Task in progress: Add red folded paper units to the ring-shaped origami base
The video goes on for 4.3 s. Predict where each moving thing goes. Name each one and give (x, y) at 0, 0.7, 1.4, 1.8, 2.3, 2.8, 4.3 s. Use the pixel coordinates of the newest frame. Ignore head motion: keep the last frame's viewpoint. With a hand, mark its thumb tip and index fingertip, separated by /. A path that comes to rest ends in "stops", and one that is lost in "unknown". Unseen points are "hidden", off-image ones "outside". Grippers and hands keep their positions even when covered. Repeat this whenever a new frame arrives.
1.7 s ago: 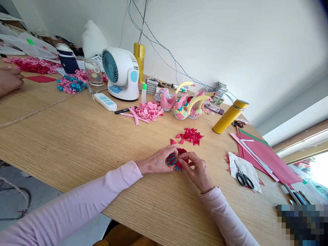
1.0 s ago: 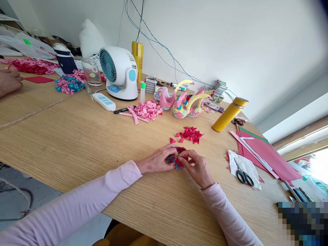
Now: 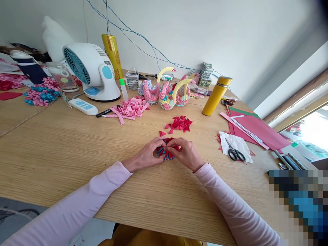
left hand: (162, 156)/(167, 151) (163, 157)/(168, 150) (163, 157)/(168, 150) (163, 156)/(167, 150) (163, 155)/(167, 150) (163, 156)/(167, 150) (172, 156)/(170, 152)
right hand: (167, 148)/(166, 148) (167, 151)/(165, 148) (167, 151)/(166, 148) (169, 147)/(168, 146) (168, 148)/(168, 150) (170, 146)/(168, 148) (179, 137)/(180, 139)

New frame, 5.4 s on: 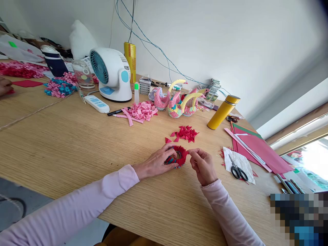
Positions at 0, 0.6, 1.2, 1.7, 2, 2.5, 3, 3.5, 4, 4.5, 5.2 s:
left hand: (178, 165)/(177, 160) (178, 165)/(181, 157) (174, 165)/(178, 159) (176, 165)/(178, 160) (178, 167)/(177, 159) (178, 167)/(179, 158) (178, 167)/(179, 157) (173, 163)/(176, 159) stops
right hand: (189, 150)/(189, 153) (177, 159)/(174, 158) (180, 164)/(171, 166) (183, 163)/(172, 163) (182, 159)/(176, 155) (178, 157)/(176, 157) (175, 157)/(174, 158) stops

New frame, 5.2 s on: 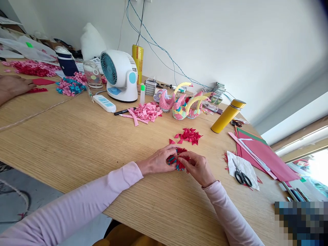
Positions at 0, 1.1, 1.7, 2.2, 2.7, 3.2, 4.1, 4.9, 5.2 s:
left hand: (176, 164)/(177, 161) (175, 166)/(177, 162) (178, 164)/(176, 157) (178, 164)/(178, 155) (179, 166)/(179, 155) (179, 165)/(179, 154) (179, 165)/(183, 149) (179, 161)/(180, 159) (180, 164)/(182, 155)
right hand: (179, 159)/(178, 158) (177, 160)/(178, 161) (178, 155)/(180, 157) (178, 157)/(178, 158) (178, 159)/(179, 158) (178, 160)/(178, 157) (182, 156)/(184, 148) stops

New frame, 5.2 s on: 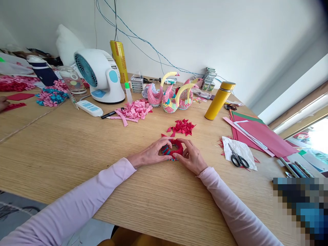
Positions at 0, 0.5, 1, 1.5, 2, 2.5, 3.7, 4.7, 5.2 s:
red folded paper units: hidden hidden hidden hidden hidden (190, 132) (182, 143) (183, 146) (183, 147)
left hand: (172, 158)/(173, 148) (171, 162)/(175, 136) (173, 155)/(176, 135) (174, 158)/(176, 137) (177, 153)/(182, 142) (178, 160)/(182, 141) (183, 149)/(182, 146) stops
right hand: (174, 154)/(176, 141) (174, 153)/(172, 138) (175, 153)/(172, 140) (174, 150)/(171, 149) (195, 133)/(193, 131) (192, 134)/(191, 134) (183, 148)/(184, 142) (184, 148)/(185, 149) (185, 148)/(185, 147)

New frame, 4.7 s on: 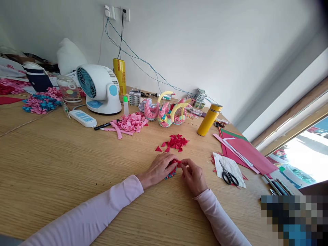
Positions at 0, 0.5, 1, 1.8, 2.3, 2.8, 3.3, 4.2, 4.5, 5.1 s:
right hand: (180, 164)/(180, 166) (181, 165)/(180, 164) (183, 162)/(181, 159) (184, 161)/(184, 162) (180, 162)/(180, 162) (185, 160)/(186, 159) (184, 163)/(186, 163) stops

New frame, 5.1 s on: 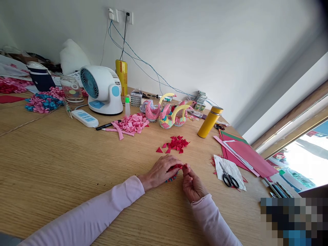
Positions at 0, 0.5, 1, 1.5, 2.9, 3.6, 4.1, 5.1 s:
red and blue origami ring base: (172, 175) (172, 175) (172, 175) (172, 175) (172, 175) (166, 168) stops
red folded paper units: (182, 166) (181, 167) (181, 168) (180, 168) (181, 168) (176, 168) (175, 171) (174, 171)
left hand: (179, 169)/(183, 166) (180, 168)/(180, 167) (179, 168)/(179, 168) (179, 168)/(178, 168) (180, 169)/(178, 167) (170, 182)/(173, 168) (168, 178)/(168, 176) (165, 179)/(166, 175)
right hand: (186, 166)/(188, 164) (183, 165)/(185, 167) (182, 166)/(184, 167) (182, 166)/(184, 168) (183, 167)/(185, 167) (171, 169)/(170, 167) (170, 171)/(169, 170) (169, 171)/(168, 171)

